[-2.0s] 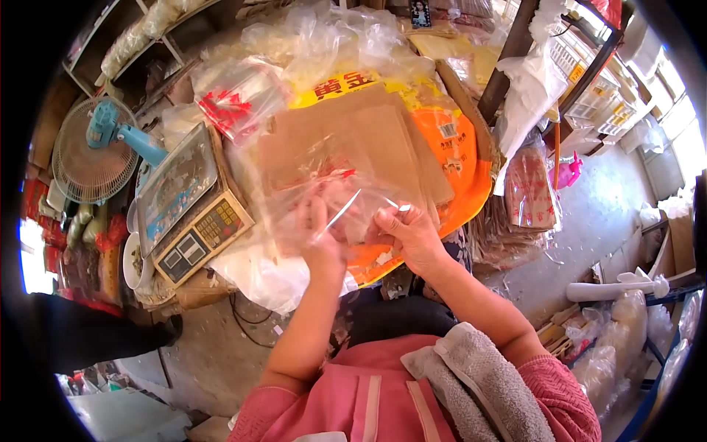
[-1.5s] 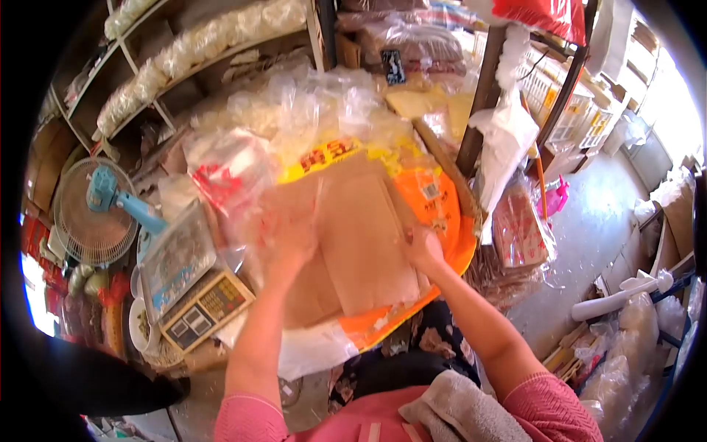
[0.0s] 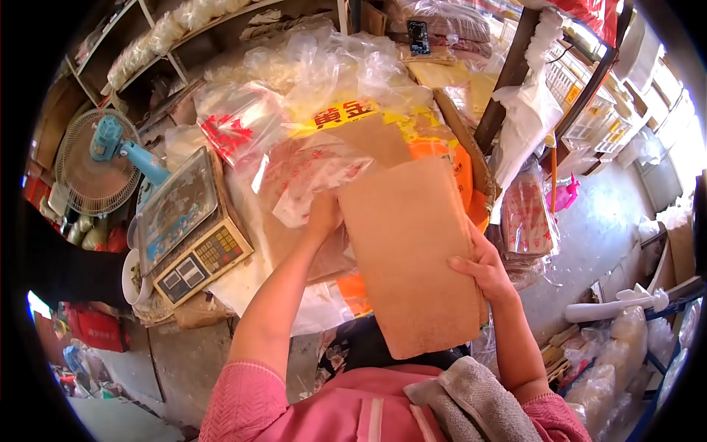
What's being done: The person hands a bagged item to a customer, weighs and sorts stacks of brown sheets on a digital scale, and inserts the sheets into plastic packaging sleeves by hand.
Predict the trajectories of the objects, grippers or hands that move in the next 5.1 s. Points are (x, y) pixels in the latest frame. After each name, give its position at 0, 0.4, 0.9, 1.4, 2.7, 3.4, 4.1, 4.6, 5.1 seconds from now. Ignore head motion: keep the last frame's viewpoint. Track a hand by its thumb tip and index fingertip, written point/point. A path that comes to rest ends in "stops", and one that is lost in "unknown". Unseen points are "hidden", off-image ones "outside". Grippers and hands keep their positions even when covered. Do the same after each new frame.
clear plastic sleeve with red print: (309, 177) (314, 166) (310, 169) (312, 168) (358, 181) (338, 204) (348, 218) (342, 195) (389, 205)
stack of brown sheets: (411, 254) (407, 261) (401, 251) (403, 255) (379, 259) (357, 243) (365, 245) (341, 181) (386, 189)
stack of brown sheets: (304, 232) (304, 232) (304, 232) (304, 232) (304, 232) (304, 232) (304, 232) (304, 232) (295, 206)
left hand: (348, 196)/(347, 199) (361, 169)/(354, 172) (359, 173)/(359, 171) (370, 169)/(369, 166) (335, 243)/(332, 229) (355, 282)/(352, 267) (360, 294)/(364, 284) (361, 307)/(368, 315) (283, 218)/(261, 209)
right hand: (454, 263)/(456, 216) (430, 257)/(432, 209) (425, 243)/(410, 206) (421, 242)/(404, 208) (414, 253)/(406, 222) (423, 247)/(411, 232) (410, 296)/(406, 284) (379, 221)/(379, 209) (418, 247)/(417, 232)

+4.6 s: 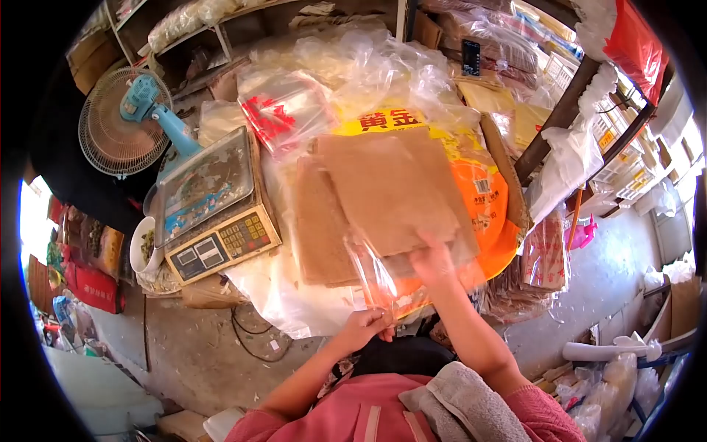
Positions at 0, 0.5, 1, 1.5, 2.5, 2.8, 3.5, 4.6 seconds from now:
clear plastic sleeve with red print: (389, 204) (429, 221) (435, 218) (417, 194) (458, 219) (458, 219) hidden (412, 211)
stack of brown sheets: (389, 190) (429, 205) (436, 203) (419, 178) (457, 212) stops
stack of brown sheets: (324, 215) (344, 210) (353, 202) (308, 85) (413, 183) (414, 184) (428, 252) (440, 343)
left hand: (388, 317)/(392, 326) (319, 215)/(297, 201) (321, 199)/(320, 192) (275, 57)/(267, 44) (399, 220)/(391, 195) (391, 217)/(392, 199) (382, 205)/(373, 185) (388, 260)/(389, 254)
right hand: (418, 236)/(419, 223) (449, 267)/(449, 252) (438, 273)/(442, 259) (409, 250)/(406, 228) (413, 238)/(413, 191) (408, 268)/(421, 203) (475, 221)/(467, 193) (446, 310)/(432, 299)

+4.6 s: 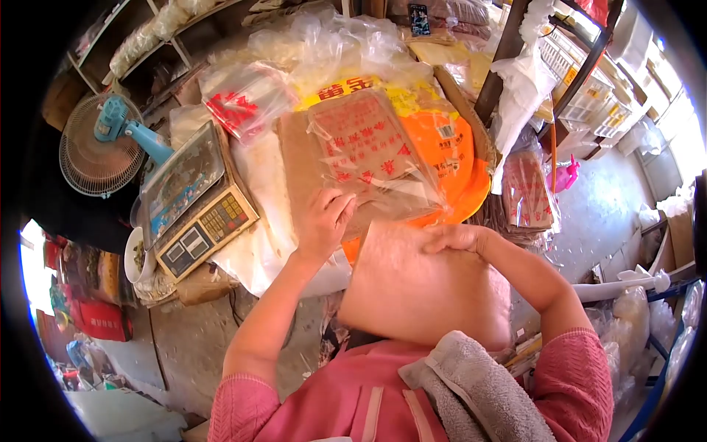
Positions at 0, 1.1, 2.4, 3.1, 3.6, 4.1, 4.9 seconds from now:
clear plastic sleeve with red print: (367, 152) (364, 136) (374, 151) (371, 150) (374, 142) (377, 144) (378, 161)
stack of brown sheets: (425, 285) (398, 241) (388, 206) (373, 157) (373, 140) (377, 140) (375, 151)
left hand: (353, 203)/(351, 197) (421, 158)/(423, 147) (381, 226)/(385, 214) (414, 216)/(422, 201) (422, 202)/(432, 181) (368, 239)/(376, 248) (340, 246)/(343, 255)
right hand: (425, 250)/(412, 244) (419, 203)/(412, 178) (427, 250)/(422, 233) (412, 196)/(402, 187) (399, 158)/(391, 143) (379, 196)/(373, 183) (380, 241)/(375, 235)

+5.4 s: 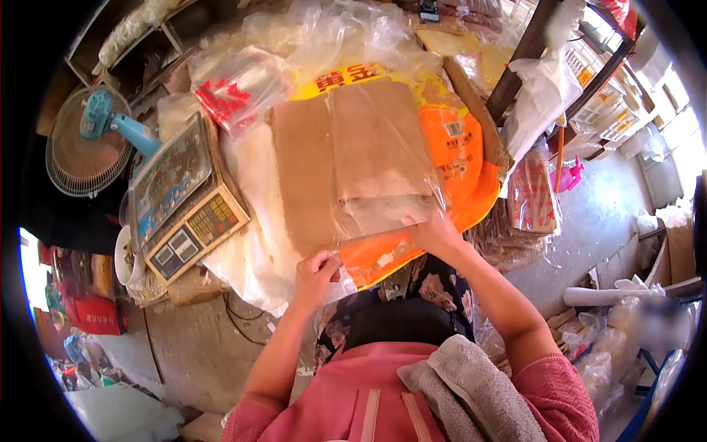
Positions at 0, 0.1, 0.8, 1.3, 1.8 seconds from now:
left hand: (338, 257)/(339, 267) (336, 261)/(338, 270) (329, 250)/(337, 264) (330, 252)/(333, 267) (343, 233)/(362, 216)
right hand: (406, 217)/(404, 211) (404, 231)/(406, 227) (340, 267)/(345, 261) (508, 322)/(512, 314) (449, 221)/(429, 210)

